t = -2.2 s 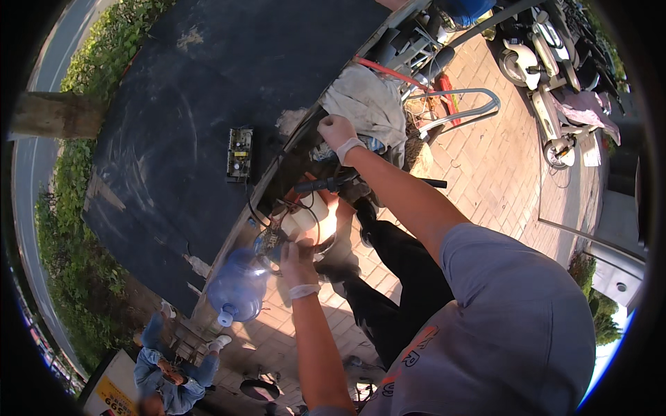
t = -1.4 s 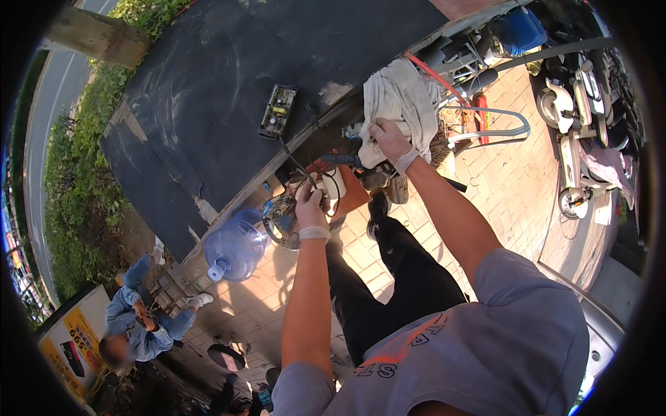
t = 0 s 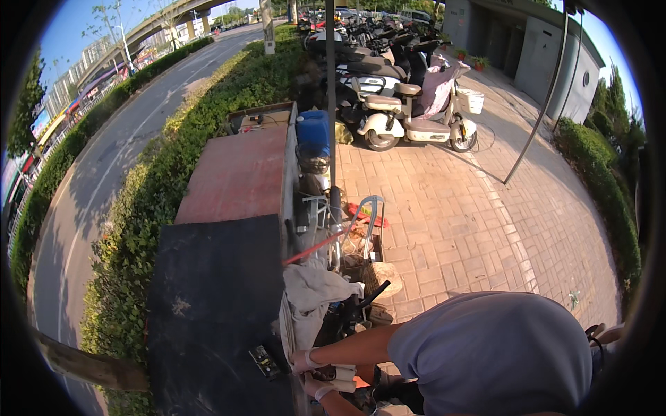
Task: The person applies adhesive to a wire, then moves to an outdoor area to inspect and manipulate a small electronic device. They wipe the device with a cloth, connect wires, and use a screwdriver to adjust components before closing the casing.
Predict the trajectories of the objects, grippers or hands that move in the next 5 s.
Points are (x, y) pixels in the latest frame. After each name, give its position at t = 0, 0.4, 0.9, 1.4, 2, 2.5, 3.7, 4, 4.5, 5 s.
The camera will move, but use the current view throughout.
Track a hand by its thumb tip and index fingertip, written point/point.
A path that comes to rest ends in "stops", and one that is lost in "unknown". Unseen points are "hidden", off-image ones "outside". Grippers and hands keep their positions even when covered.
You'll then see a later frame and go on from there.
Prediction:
off-white cloth: (310, 298) (309, 301) (309, 299) (307, 303) (309, 301) (306, 301) (304, 307) stops
black charger cable: (309, 375) (311, 373) hidden hidden hidden (316, 373) (319, 370) stops
left hand: (305, 372)/(301, 369) (305, 372)/(301, 368) (303, 370)/(301, 367) (303, 374)/(304, 374) (300, 371)/(303, 373) (310, 379)/(316, 375) (313, 375)/(318, 371) (318, 368)/(322, 366) (313, 374)/(317, 370) (314, 367)/(319, 365)
right hand: (295, 374)/(299, 370) (292, 372)/(297, 371) (286, 371)/(291, 370) (280, 373)/(285, 373) (280, 368)/(285, 368) (298, 348)/(302, 355) (298, 355)/(303, 357) (294, 360)/(299, 362) (303, 351)/(306, 356) (298, 361)/(303, 364)

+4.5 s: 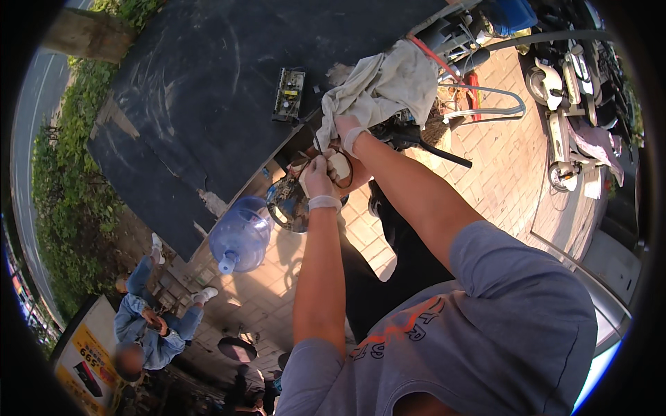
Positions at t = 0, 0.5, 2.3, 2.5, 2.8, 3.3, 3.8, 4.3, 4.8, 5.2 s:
open black charger with circuit board: (289, 95) (289, 95) (289, 95) (289, 95) (289, 95) (289, 95) (289, 95) (297, 94) (297, 94) (305, 116)
off-white cloth: (385, 86) (382, 89) (385, 85) (397, 83) (409, 83) stops
left hand: (320, 153)/(328, 153) (327, 146)/(333, 151) (320, 151)/(321, 158) (306, 155)/(313, 158) (302, 142)/(310, 145) (260, 114)/(252, 114) (289, 99)/(286, 102) (297, 101)/(296, 104) (289, 105)/(293, 107) (246, 108)/(261, 98)
right hand: (327, 120)/(324, 127) (316, 124)/(316, 131) (318, 121)/(322, 126) (378, 84)/(383, 90) (371, 109)/(375, 114) (314, 139)/(315, 144) (328, 139)/(331, 148) (328, 146)/(326, 152) (335, 142)/(333, 149) (348, 170)/(334, 153)

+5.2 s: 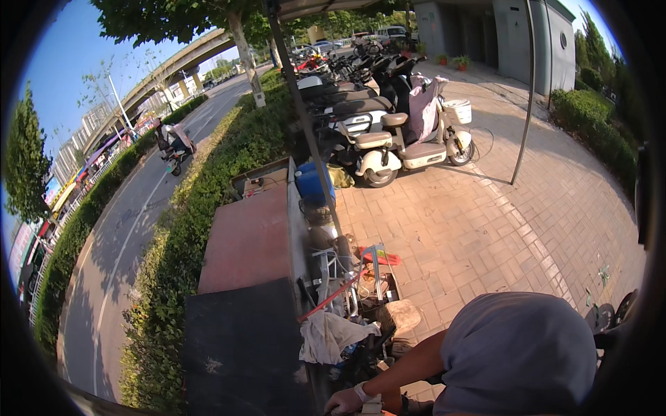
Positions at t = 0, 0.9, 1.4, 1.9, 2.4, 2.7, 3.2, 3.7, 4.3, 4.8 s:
open black charger with circuit board: (294, 415) outside outside (545, 385) outside outside (555, 380) (599, 343) (588, 342) (597, 324)
black charger cable: hidden outside (502, 381) (500, 349) (575, 347) (583, 327) (564, 345) (588, 316) (573, 331) (586, 305)
left hand: outside outside outside (542, 413)/(512, 395) unknown
right hand: (333, 415)/(325, 414) outside (535, 369)/(515, 369) (523, 339)/(517, 336) (595, 308)/(593, 298) (604, 297)/(597, 289) (591, 344)/(560, 332) (597, 318)/(584, 300) (577, 342)/(568, 325) (586, 322)/(585, 301)

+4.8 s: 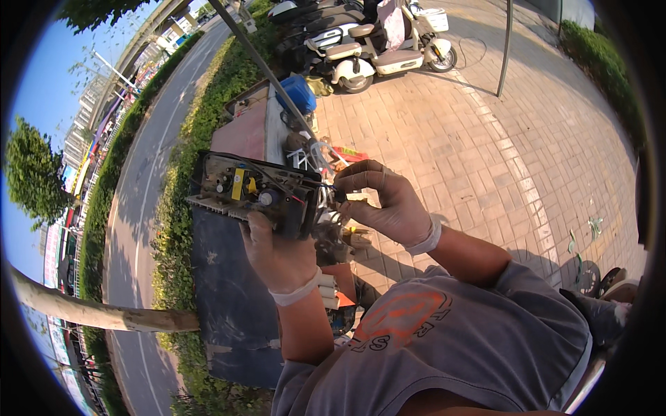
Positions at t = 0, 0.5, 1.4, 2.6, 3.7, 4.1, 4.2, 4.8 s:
open black charger with circuit board: (256, 193) (248, 197) (236, 201) (239, 189) (248, 186) (256, 184) (256, 185) (247, 195)
black charger cable: (337, 193) (327, 187) (323, 194) (335, 238) (338, 225) (352, 222) (352, 224) (341, 232)
left hand: (245, 222)/(249, 184) (250, 225)/(235, 189) (250, 233)/(225, 192) (261, 226)/(233, 181) (268, 212)/(245, 173) (266, 213)/(249, 176) (266, 214)/(249, 176) (265, 229)/(244, 183)
right hand: (344, 214)/(338, 189) (339, 204)/(335, 186) (328, 208)/(321, 198) (320, 238)/(324, 234) (322, 218)/(334, 213) (322, 217)/(332, 212) (321, 216)/(330, 212) (318, 217)/(326, 220)

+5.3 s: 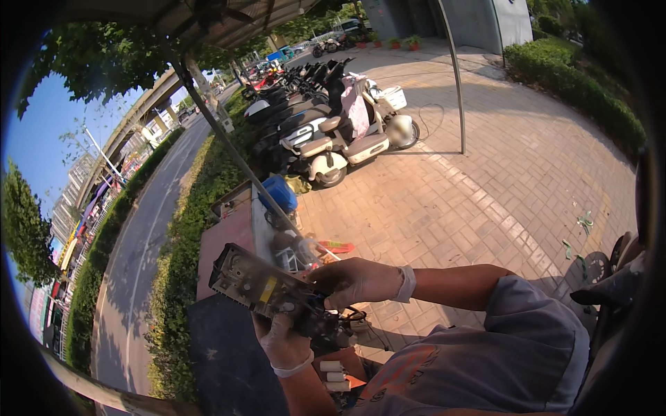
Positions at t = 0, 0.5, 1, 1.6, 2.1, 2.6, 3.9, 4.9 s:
open black charger with circuit board: (266, 288) (278, 296) (294, 295) (293, 297) (315, 301) (324, 298) (345, 268) (359, 235)
black charger cable: (350, 315) (360, 320) (363, 317) (364, 321) (379, 320) (377, 317) (396, 299) (388, 300)
left hand: (278, 315)/(262, 281) (288, 318)/(277, 291) (307, 315)/(289, 287) (298, 317)/(289, 293) (313, 317)/(309, 294) (326, 311)/(324, 292) (382, 311)/(384, 310) (360, 310)/(351, 305)
right hand: (325, 303)/(314, 288) (339, 313)/(321, 294) (350, 309)/(333, 295) (350, 304)/(336, 295) (343, 268)/(338, 280) (350, 267)/(341, 286) (361, 247)/(330, 263) (385, 212)/(344, 229)

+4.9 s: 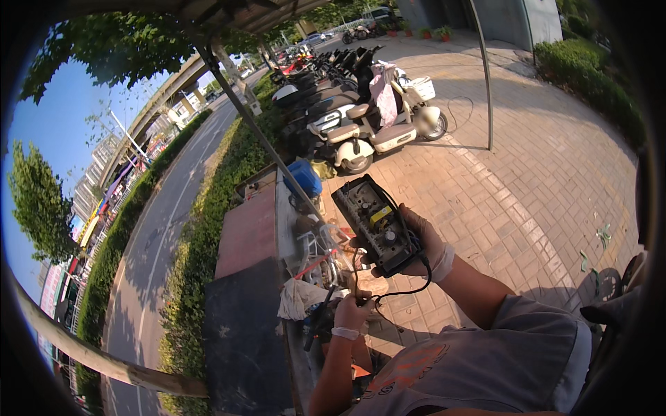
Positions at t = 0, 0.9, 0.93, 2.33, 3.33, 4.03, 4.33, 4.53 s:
open black charger with circuit board: (377, 225) (380, 217) (381, 217) (370, 238) (378, 241) (354, 252) (360, 247) (368, 235)
black charger cable: (401, 292) (390, 291) (387, 290) (363, 291) (365, 308) (435, 301) (426, 331) (407, 320)
left hand: (372, 300)/(364, 294) (353, 294)/(351, 287) (353, 292)/(351, 285) (334, 280)/(339, 281) (323, 314)/(322, 313) (271, 256)/(267, 249) (341, 252)/(336, 230) (347, 262)/(355, 247)
right hand: (404, 203)/(362, 217) (408, 196)/(367, 205) (408, 196)/(367, 205) (394, 216)/(354, 234) (410, 206)/(352, 231) (389, 213)/(334, 245) (396, 205)/(350, 228) (413, 197)/(361, 219)

